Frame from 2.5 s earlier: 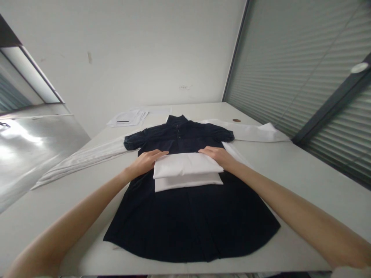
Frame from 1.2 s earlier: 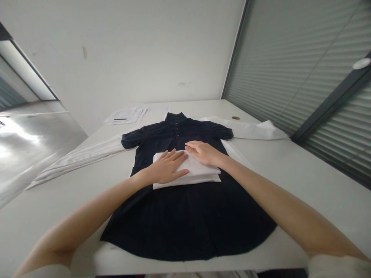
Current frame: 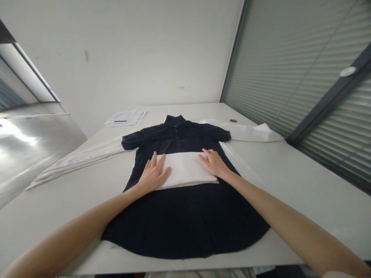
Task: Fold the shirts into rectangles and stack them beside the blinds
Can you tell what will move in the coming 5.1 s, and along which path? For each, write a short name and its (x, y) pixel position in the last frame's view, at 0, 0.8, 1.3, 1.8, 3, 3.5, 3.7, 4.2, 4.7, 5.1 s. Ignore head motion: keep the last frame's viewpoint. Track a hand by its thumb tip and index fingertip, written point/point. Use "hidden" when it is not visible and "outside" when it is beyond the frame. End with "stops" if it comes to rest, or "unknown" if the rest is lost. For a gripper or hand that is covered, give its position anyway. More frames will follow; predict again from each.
folded white shirt: (185, 169) (185, 167) (230, 160) hidden (300, 172) stops
navy short-sleeved shirt: (183, 192) (183, 192) (183, 192) (183, 192) (183, 192) (183, 181) (183, 178) (183, 179) (182, 177) (183, 175)
left hand: (169, 168)/(165, 155) (178, 188)/(189, 177) (177, 186)/(185, 179) (177, 186)/(184, 181) (178, 181)/(182, 176) unknown
right hand: (198, 155)/(199, 151) (200, 153)/(201, 150) (249, 153)/(250, 145) unknown

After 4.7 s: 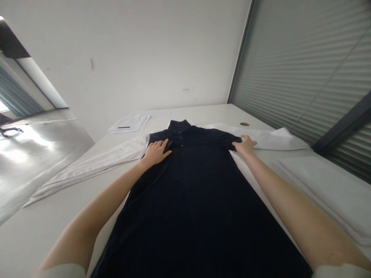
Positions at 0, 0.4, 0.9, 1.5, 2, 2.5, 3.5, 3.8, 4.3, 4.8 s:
navy short-sleeved shirt: (187, 192) (188, 191) (187, 195) (188, 200) (188, 199) (191, 200) (189, 201) stops
left hand: (170, 151)/(168, 140) (143, 162)/(138, 166) (125, 228)/(120, 225) (109, 268)/(119, 273) (112, 270)/outside outside outside outside (177, 241)/(186, 210) (187, 195)/(193, 175)
right hand: (232, 142)/(240, 137) (233, 152)/(237, 151) (245, 186)/(261, 195) (273, 226)/(269, 218) (280, 233)/(267, 209) unknown

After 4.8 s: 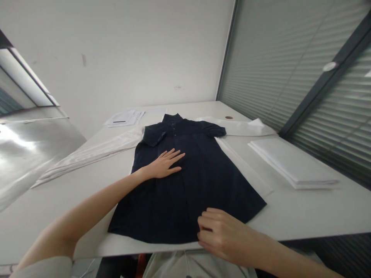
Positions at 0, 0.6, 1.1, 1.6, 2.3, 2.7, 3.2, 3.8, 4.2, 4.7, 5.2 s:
right hand: (201, 242)/(209, 246) (190, 263)/(179, 207) (193, 267)/(179, 210) (196, 195)/(189, 179) (200, 192)/(189, 179) (200, 192)/(189, 179) (199, 192)/(189, 181) (196, 191)/(189, 182) (196, 190)/(189, 182) (195, 192)/(189, 183) (197, 195)/(188, 183)

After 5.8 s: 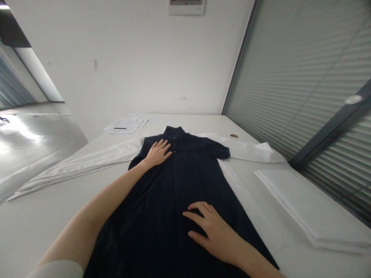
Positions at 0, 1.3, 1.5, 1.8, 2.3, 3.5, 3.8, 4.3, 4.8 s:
left hand: (170, 153)/(171, 146) (139, 159)/(141, 157) (139, 159)/(141, 157) (139, 159)/(141, 157) (139, 159)/(141, 158) (145, 162)/(148, 160) (144, 162)/(148, 160) (144, 162)/(148, 160) (150, 164)/(154, 154)
right hand: (191, 233)/(181, 214) (224, 151)/(232, 153) (224, 146)/(227, 146) (197, 147)/(197, 145) (191, 155)/(188, 151) (190, 156)/(194, 150) (190, 156)/(194, 150) (185, 158)/(188, 153) (183, 159)/(185, 152)

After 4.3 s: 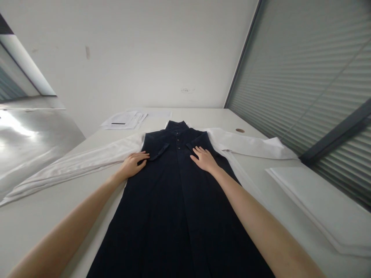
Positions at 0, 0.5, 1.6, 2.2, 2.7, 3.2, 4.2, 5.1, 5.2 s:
navy short-sleeved shirt: (182, 197) (182, 197) (182, 197) (182, 197) (179, 189) (178, 191) stops
left hand: (147, 161)/(150, 158) (154, 163)/(157, 151) (175, 146)/(172, 142) (187, 133)/(184, 128) (172, 126)/(174, 118) (178, 132)/(176, 134) (187, 134)/(184, 128) (185, 136)/(188, 132) (186, 138)/(188, 135)

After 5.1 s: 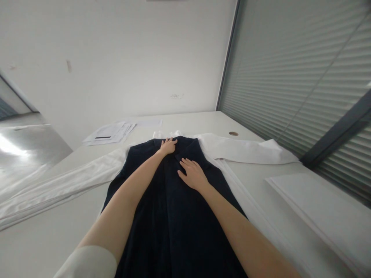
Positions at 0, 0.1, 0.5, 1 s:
left hand: (175, 145)/(178, 141) (176, 147)/(178, 143) (171, 167)/(177, 166) (218, 232)/(230, 234)
right hand: (179, 170)/(179, 162) (179, 170)/(179, 162) (179, 169)/(179, 160) (208, 153)/(203, 154)

